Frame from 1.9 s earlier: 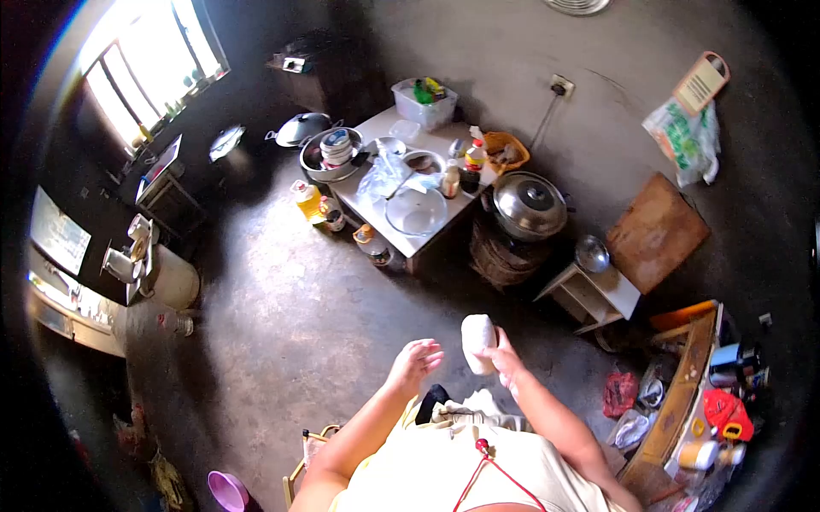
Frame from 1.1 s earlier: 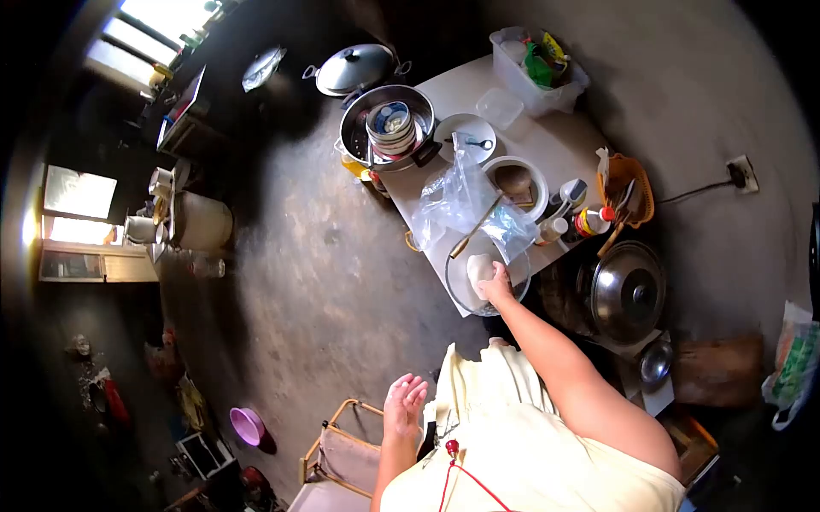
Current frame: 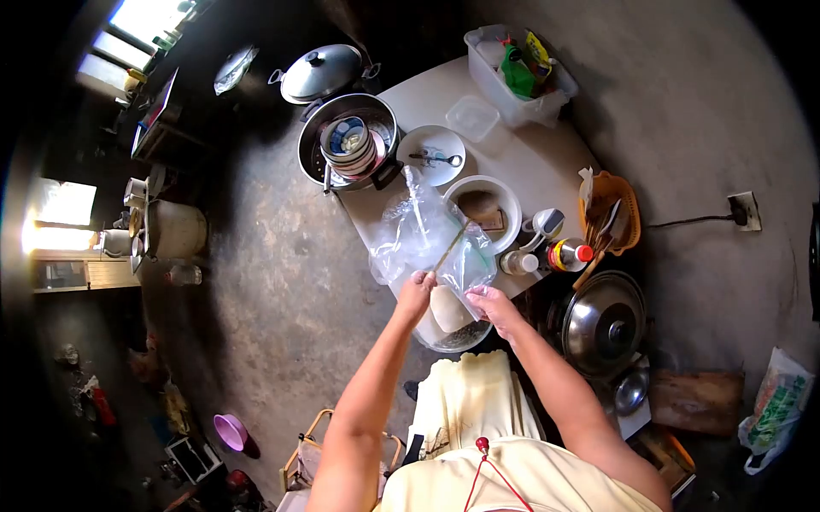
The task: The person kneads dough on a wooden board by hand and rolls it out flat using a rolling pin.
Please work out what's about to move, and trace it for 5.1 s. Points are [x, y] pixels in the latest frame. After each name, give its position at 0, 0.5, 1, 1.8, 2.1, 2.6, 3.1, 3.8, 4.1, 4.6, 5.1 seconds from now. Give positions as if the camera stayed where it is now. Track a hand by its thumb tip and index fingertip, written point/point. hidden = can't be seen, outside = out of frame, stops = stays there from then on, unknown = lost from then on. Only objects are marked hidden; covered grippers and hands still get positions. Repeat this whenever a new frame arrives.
clear plastic bag: [433, 241] [446, 285] [443, 287] [440, 297] [499, 504] stops
long-handled ladle: [460, 234] [432, 259] [426, 288] [438, 303] [426, 320] hidden hidden hidden hidden hidden hidden
left hand: [431, 273]/[433, 283] [392, 311]/[396, 318] [395, 355]/[398, 359] [429, 356]/[420, 352] [400, 389]/[399, 385] [387, 510]/[383, 510] outside outside outside outside outside
right hand: [470, 292]/[469, 291] [530, 333]/[535, 325] [442, 345]/[434, 321] [465, 353]/[463, 349] [447, 349]/[441, 339] [377, 429]/[372, 419] [351, 503]/[348, 503] outside outside outside outside

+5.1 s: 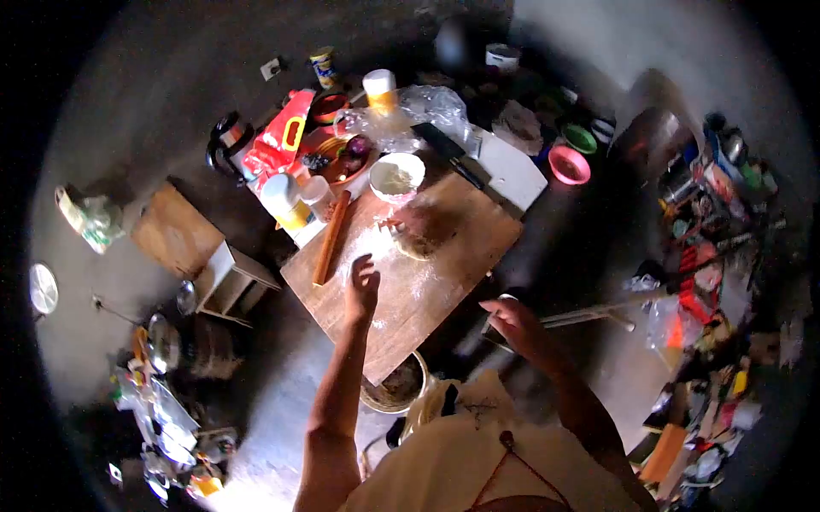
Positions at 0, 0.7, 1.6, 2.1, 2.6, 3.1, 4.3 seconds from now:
small dough piece: [400, 234] [361, 246] [376, 324] [359, 333] [372, 305] [389, 299] [397, 284]
small dough piece: [418, 244] [413, 243] [346, 256] stops
left hand: [376, 273]/[369, 256] [366, 246]/[340, 251] [382, 322]/[369, 322] [368, 331]/[354, 330] [382, 307]/[368, 302] [354, 303]/[356, 299] [380, 277]/[356, 271]
right hand: [491, 318]/[487, 304] [412, 256]/[409, 229] [348, 263]/[331, 242] [386, 310]/[362, 300] [386, 287]/[372, 269] [396, 289]/[384, 288] [413, 295]/[400, 272]

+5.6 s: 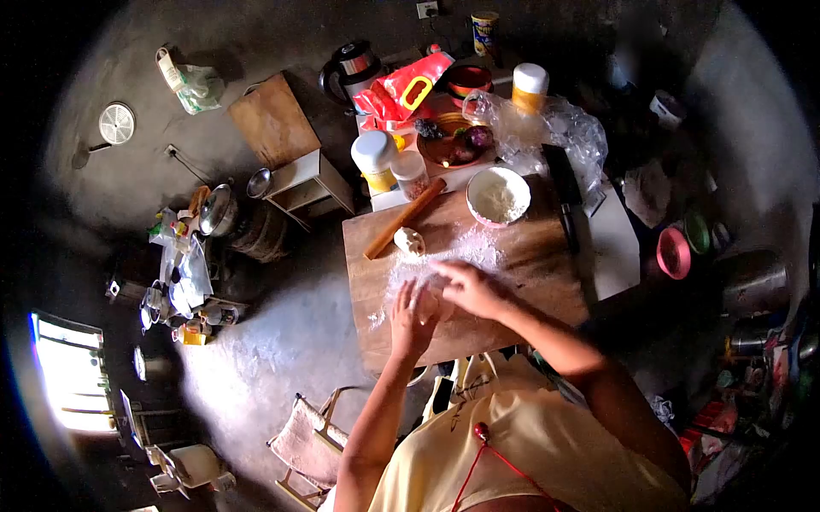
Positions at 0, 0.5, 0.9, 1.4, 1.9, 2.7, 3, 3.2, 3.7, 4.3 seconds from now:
small dough piece: [427, 305] [405, 315] [406, 319] [403, 312] [416, 324] [439, 316] [425, 296] [425, 299] [427, 293] [433, 290]
left hand: [436, 312]/[423, 283] [412, 318]/[399, 301] [409, 321]/[395, 304] [410, 315]/[398, 299] [420, 327]/[406, 306] [430, 292]/[409, 270] [403, 263]/[374, 247] [399, 273]/[379, 261] [405, 272]/[381, 254] [414, 274]/[380, 261]
right hand: [449, 291]/[430, 264] [481, 200]/[485, 201] [459, 255]/[439, 245] [459, 286]/[440, 267] [450, 293]/[445, 269] [449, 335]/[451, 298] [425, 300]/[430, 272] [431, 303]/[428, 284] [436, 299]/[427, 285] [449, 303]/[430, 267]

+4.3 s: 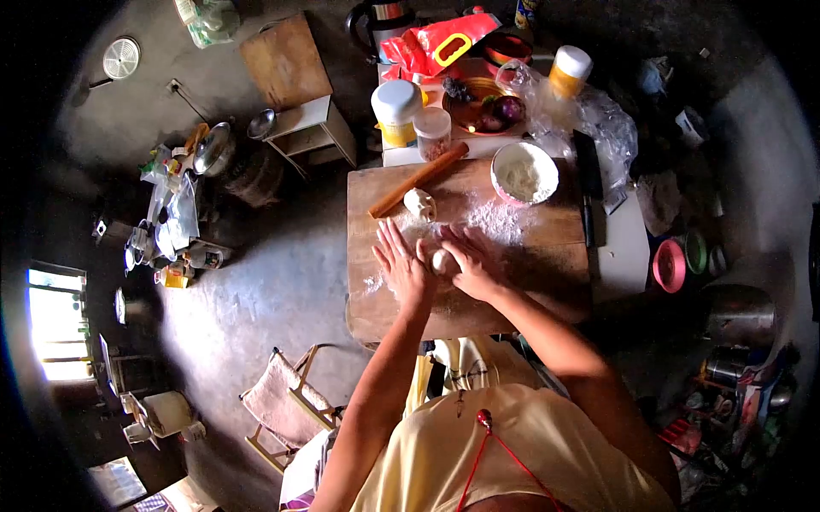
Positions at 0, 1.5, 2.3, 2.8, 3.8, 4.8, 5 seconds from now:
small dough piece: [439, 261] [434, 262] [443, 274] [434, 273] [442, 278] stops
right hand: [452, 276]/[439, 236] [449, 271]/[442, 251] [455, 276]/[447, 253] [453, 277]/[437, 252] [443, 278]/[435, 251] [449, 298]/[453, 261] [441, 273]/[443, 243]

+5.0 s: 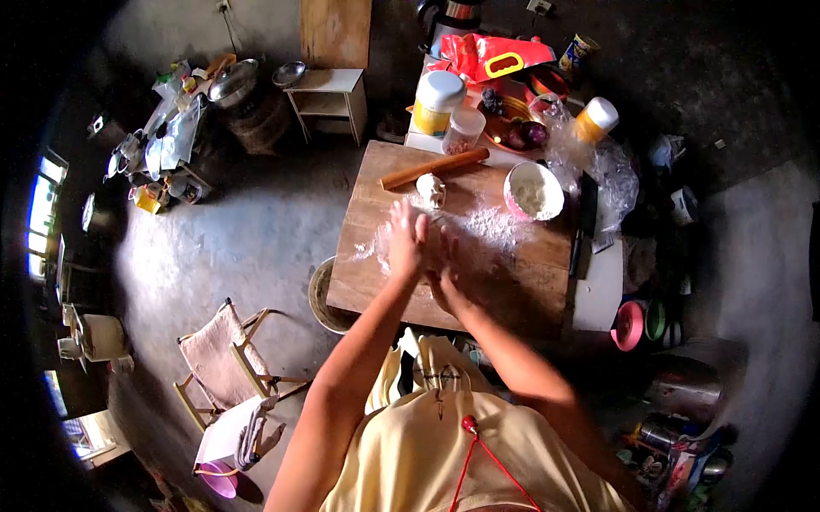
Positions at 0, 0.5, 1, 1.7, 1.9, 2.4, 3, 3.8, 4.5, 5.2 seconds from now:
small dough piece: [432, 265] [437, 272] [447, 266] [412, 250] [399, 257] [454, 230] [441, 231] [482, 222] [469, 232] [467, 226]
small dough piece: [430, 191] [430, 191] [430, 191] [430, 191] [430, 191] [430, 191] [430, 191] [402, 230] [397, 240] [416, 249]
left hand: [422, 217]/[403, 197] [421, 228]/[403, 213] [453, 229]/[427, 194] [375, 210]/[364, 189] [341, 251]/[335, 227] [358, 258]/[362, 238] [352, 244]/[358, 225] [392, 227]/[384, 198] [396, 240]/[400, 234] [403, 256]/[398, 238]
right hand: [433, 260]/[442, 233] [417, 276]/[420, 244] [462, 282]/[467, 246] [413, 253]/[432, 229] [398, 265]/[403, 236] [450, 211]/[480, 180] [414, 233]/[453, 201] [402, 243]/[400, 213] [472, 230]/[480, 218] [423, 250]/[426, 234]

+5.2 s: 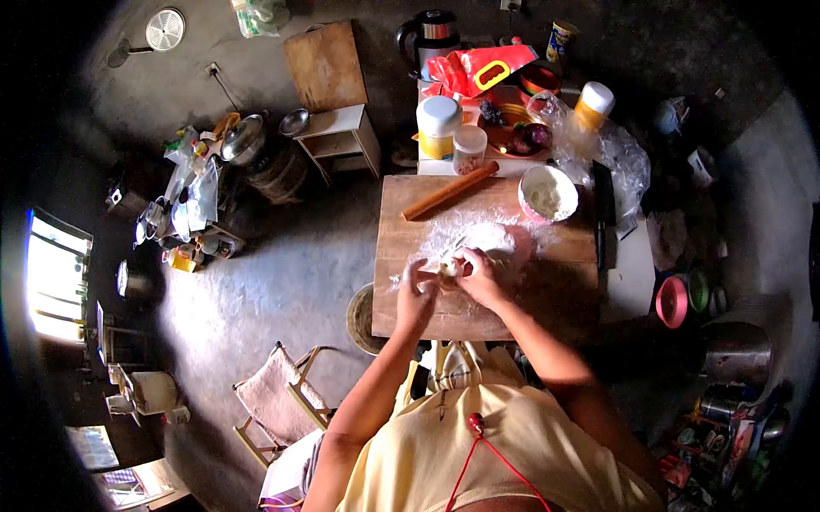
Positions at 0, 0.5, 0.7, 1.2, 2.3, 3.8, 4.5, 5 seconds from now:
small dough piece: [446, 271] [476, 272] [485, 259] [450, 268] [455, 264] [450, 273] [451, 277] [459, 275]
left hand: [435, 280]/[428, 264] [472, 254]/[450, 241] [469, 241]/[443, 223] [440, 225]/[433, 213] [449, 232]/[448, 216] [455, 241]/[448, 215] [448, 231]/[455, 224] [463, 246]/[460, 228]
right hand: [452, 271]/[453, 255] [488, 283]/[484, 264] [493, 260]/[491, 249] [449, 267]/[458, 252] [437, 281]/[461, 258] [443, 284]/[441, 270] [453, 275]/[451, 252] [459, 280]/[457, 256]

